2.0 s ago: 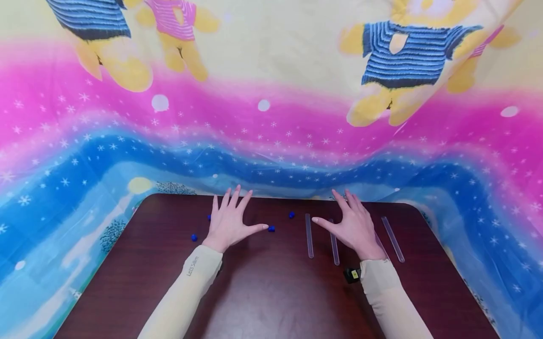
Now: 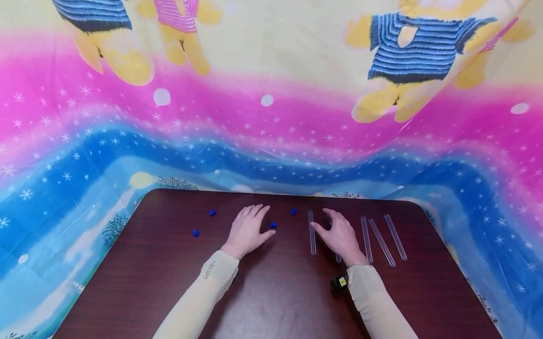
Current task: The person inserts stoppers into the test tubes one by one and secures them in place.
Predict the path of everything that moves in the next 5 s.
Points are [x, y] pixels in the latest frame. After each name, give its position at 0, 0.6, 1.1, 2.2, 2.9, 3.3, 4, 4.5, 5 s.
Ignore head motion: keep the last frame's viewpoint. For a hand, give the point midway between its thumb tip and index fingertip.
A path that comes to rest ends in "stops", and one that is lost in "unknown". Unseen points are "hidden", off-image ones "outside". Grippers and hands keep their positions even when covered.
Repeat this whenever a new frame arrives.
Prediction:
right hand: [321, 217] [317, 224] [315, 225] [316, 229] [316, 232] [317, 232] [319, 231] stops

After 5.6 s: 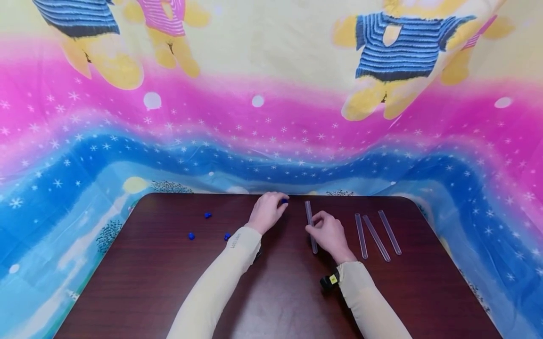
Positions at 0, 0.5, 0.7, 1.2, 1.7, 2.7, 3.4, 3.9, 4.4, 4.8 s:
clear test tube: [311, 227] [309, 227] [307, 226] [302, 223] [297, 225] [293, 227] stops
right hand: [312, 224] [309, 224] [308, 224] [301, 222] [297, 225] [293, 227] [292, 228] stops

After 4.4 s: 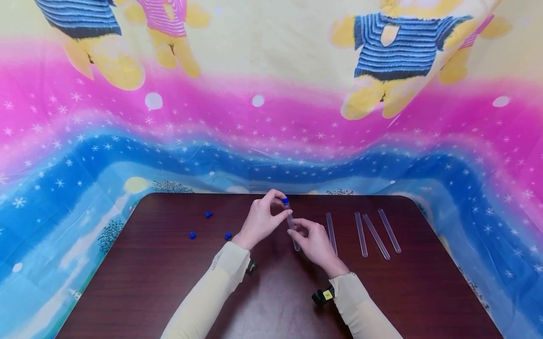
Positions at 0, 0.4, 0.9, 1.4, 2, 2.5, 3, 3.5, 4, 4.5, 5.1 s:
clear test tube: [292, 226] [291, 224] [291, 223] [293, 221] [295, 221] [294, 221] [295, 219] [293, 218] [294, 217] [299, 216] [303, 217]
small blue stopper: [286, 202] [285, 199] [284, 195] [286, 193] [288, 193] [287, 194] [288, 191] [287, 189] [288, 189] [293, 189] [298, 190]
left hand: [291, 206] [291, 202] [291, 200] [293, 198] [295, 198] [294, 199] [294, 196] [292, 194] [292, 193] [284, 190] [279, 196]
right hand: [290, 227] [289, 230] [289, 226] [291, 224] [293, 223] [292, 223] [292, 221] [293, 218] [294, 218] [299, 218] [303, 218]

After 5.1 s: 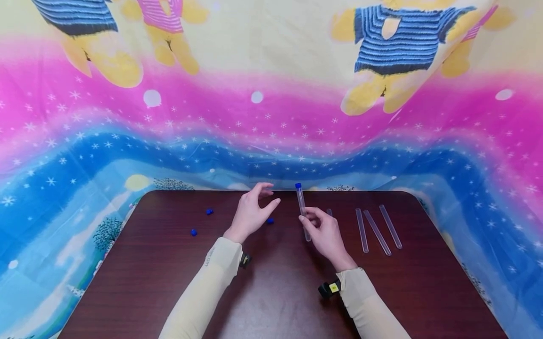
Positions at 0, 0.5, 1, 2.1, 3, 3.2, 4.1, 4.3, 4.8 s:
clear test tube: [304, 214] [307, 215] [307, 215] [308, 217] [307, 217] [306, 218] [308, 224] [309, 226] [309, 228]
small blue stopper: [299, 186] [302, 187] [303, 187] [305, 189] [303, 191] [303, 192] [306, 200] [306, 203] [305, 207]
left hand: [279, 193] [279, 202] [277, 213] [277, 220] stops
right hand: [303, 214] [307, 215] [308, 214] [308, 215] [307, 216] [307, 217] [309, 223] stops

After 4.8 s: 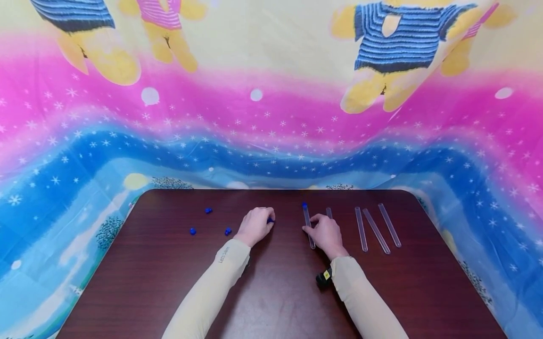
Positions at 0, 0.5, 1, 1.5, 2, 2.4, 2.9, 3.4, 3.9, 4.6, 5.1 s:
right hand: [310, 226] [311, 226] [315, 222] [321, 219] [326, 219] [331, 223] [332, 226] [333, 227] [333, 227] [331, 220] [330, 216]

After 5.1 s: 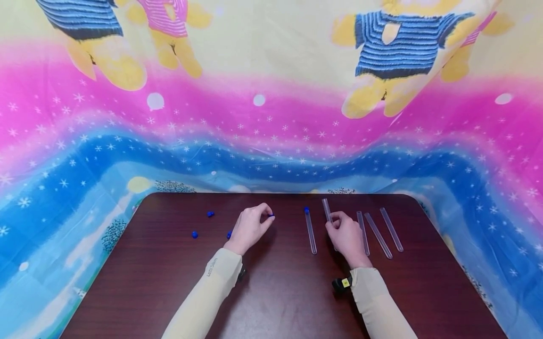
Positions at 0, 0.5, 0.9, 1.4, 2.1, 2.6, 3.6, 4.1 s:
clear test tube: [330, 224] [328, 222] [326, 219] [323, 218] [314, 219] [310, 221] [306, 226] [303, 227]
left hand: [276, 217] [276, 215] [276, 214] [277, 211] [277, 206] stops
right hand: [332, 219] [330, 217] [328, 215] [324, 214] [316, 216] [312, 217] [306, 222] [302, 224]

